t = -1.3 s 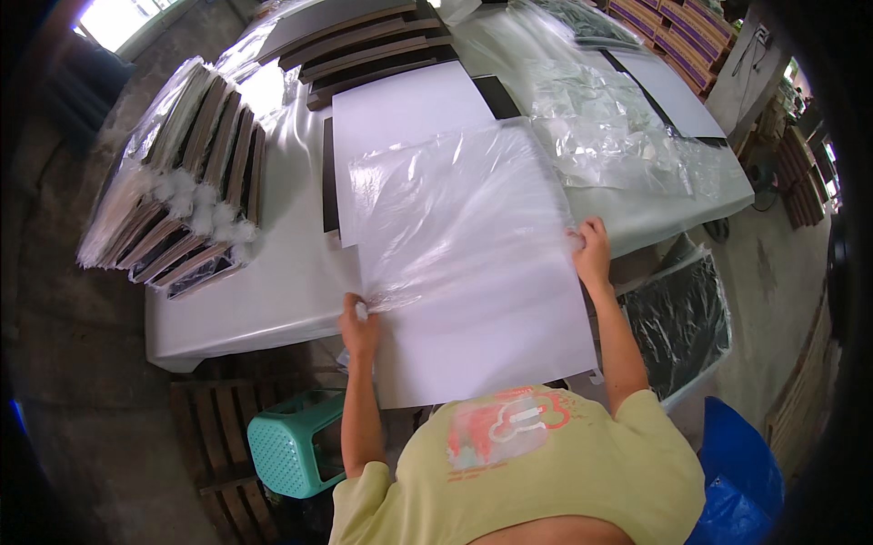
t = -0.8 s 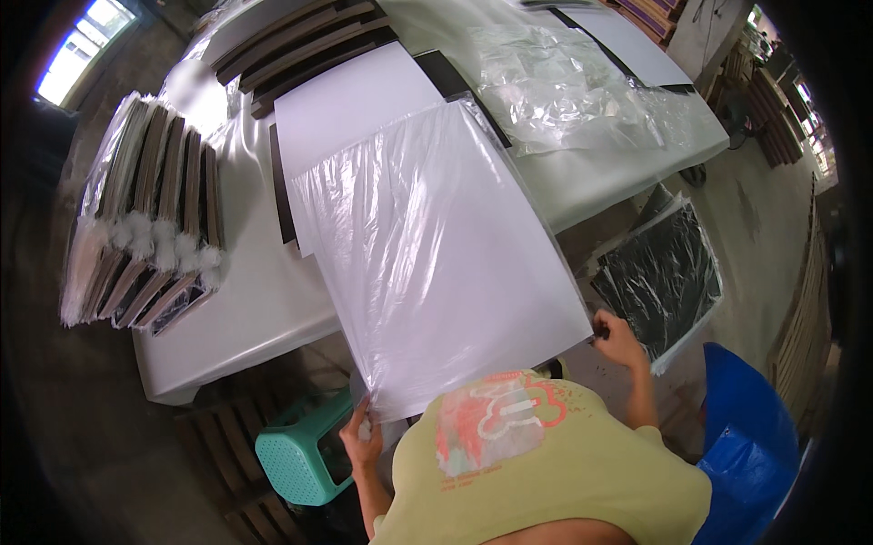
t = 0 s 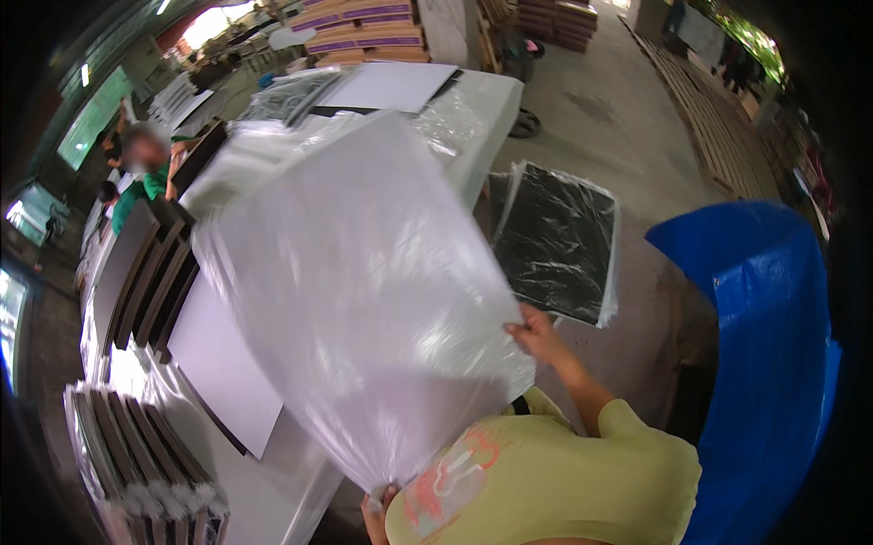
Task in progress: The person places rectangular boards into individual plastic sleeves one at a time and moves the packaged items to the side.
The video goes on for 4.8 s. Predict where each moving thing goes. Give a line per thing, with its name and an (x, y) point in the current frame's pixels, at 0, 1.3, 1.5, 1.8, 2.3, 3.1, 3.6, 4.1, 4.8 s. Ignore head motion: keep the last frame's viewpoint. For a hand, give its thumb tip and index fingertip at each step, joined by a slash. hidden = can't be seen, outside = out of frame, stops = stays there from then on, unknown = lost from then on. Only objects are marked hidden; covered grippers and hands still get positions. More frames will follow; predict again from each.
white rectangular board: (366, 293) (550, 247) stops
clear plastic sleeve: (366, 289) (548, 246) stops
crumpled clear plastic sleeve: hidden (378, 372) (370, 392) (348, 431) (330, 472) (345, 471) (348, 465) (370, 489) (334, 486)
left hand: (389, 485)/(388, 484) (307, 375)/(314, 345) (326, 391)/(317, 371) (310, 431)/(320, 421) (299, 468)/(301, 450) (315, 444)/(314, 437) (300, 448)/(305, 443) outside (338, 433)/(318, 418)
right hand: (507, 327)/(503, 312) (384, 391)/(368, 363) (348, 389)/(349, 382) (334, 407)/(334, 402) (311, 458)/(298, 450) (305, 431)/(276, 427) (296, 428)/(274, 408) (392, 309)/(382, 300) (317, 409)/(327, 409)

